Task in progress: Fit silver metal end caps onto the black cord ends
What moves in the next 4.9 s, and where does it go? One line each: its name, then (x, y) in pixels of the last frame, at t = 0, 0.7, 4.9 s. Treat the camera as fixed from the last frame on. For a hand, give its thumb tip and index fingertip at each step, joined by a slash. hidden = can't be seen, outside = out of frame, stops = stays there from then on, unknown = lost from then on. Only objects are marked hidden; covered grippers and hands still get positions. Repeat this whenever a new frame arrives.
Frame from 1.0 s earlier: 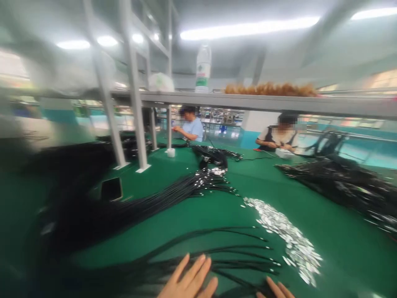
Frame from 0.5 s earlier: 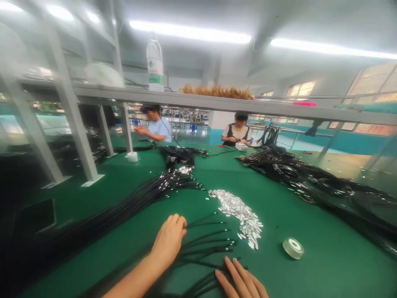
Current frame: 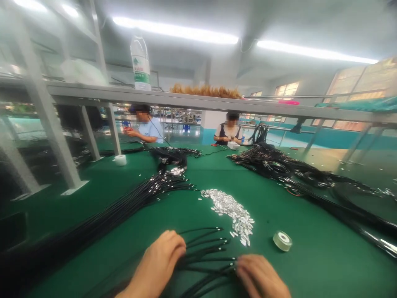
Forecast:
black cord with silver tip: (189, 234) (218, 225) hidden
left hand: (182, 244)/(184, 255) (209, 223)/(215, 226) (114, 218)/(115, 227)

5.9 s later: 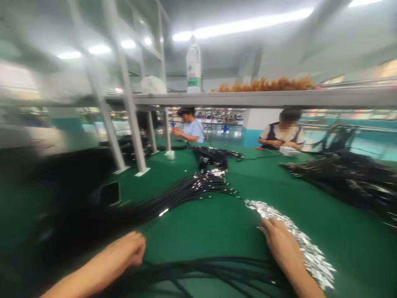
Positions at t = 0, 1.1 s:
silver metal end cap: (259, 228) (241, 269)
right hand: (262, 227)/(259, 231) (239, 263)/(241, 270)

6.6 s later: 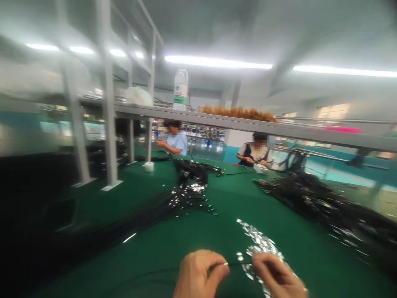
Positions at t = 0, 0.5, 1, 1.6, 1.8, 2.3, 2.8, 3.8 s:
black cord with silver tip: (234, 263) (182, 226) hidden hidden hidden hidden hidden hidden
small bunch of black cords: hidden hidden hidden (160, 222) (175, 212) (178, 194) (176, 185) (177, 185)
silver metal end cap: (226, 264) (133, 229) hidden hidden hidden hidden hidden hidden
left hand: (224, 267)/(231, 274) (128, 228)/(128, 236) (136, 231)/(140, 236) (137, 236)/(144, 238) (131, 237)/(133, 249) (32, 262)/(39, 275) (104, 254)/(109, 248) (88, 256)/(90, 264)

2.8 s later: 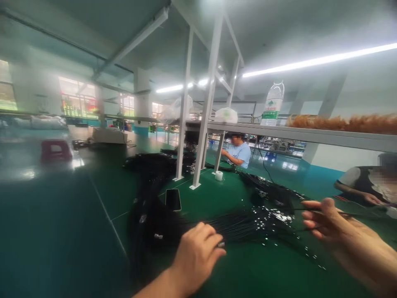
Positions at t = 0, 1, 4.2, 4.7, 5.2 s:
left hand: (220, 248)/(222, 244) (210, 243)/(213, 250) unknown
right hand: (316, 199)/(306, 206) (319, 203)/(308, 209) outside outside outside

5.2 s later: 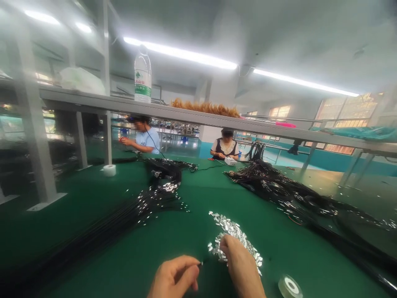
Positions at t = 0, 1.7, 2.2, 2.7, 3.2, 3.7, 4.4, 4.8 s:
black cord with silver tip: (198, 265) hidden (165, 264) outside outside hidden hidden hidden
black cord with silver tip: hidden hidden hidden hidden hidden outside (212, 251) (213, 249)
silver metal end cap: hidden hidden hidden hidden hidden (210, 245) (225, 231) (222, 242)

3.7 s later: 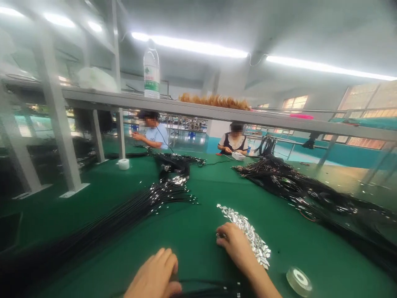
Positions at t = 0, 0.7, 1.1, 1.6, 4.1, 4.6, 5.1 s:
black cord with silver tip: (198, 281) (220, 240) (221, 238) hidden outside hidden hidden
silver metal end cap: (218, 235) (233, 223) (230, 232) hidden hidden hidden hidden
left hand: (172, 280)/(174, 279) (220, 245)/(226, 254) unknown
right hand: (222, 240)/(216, 237) (236, 221)/(231, 222) (234, 227)/(231, 226) (228, 232)/(224, 226) unknown

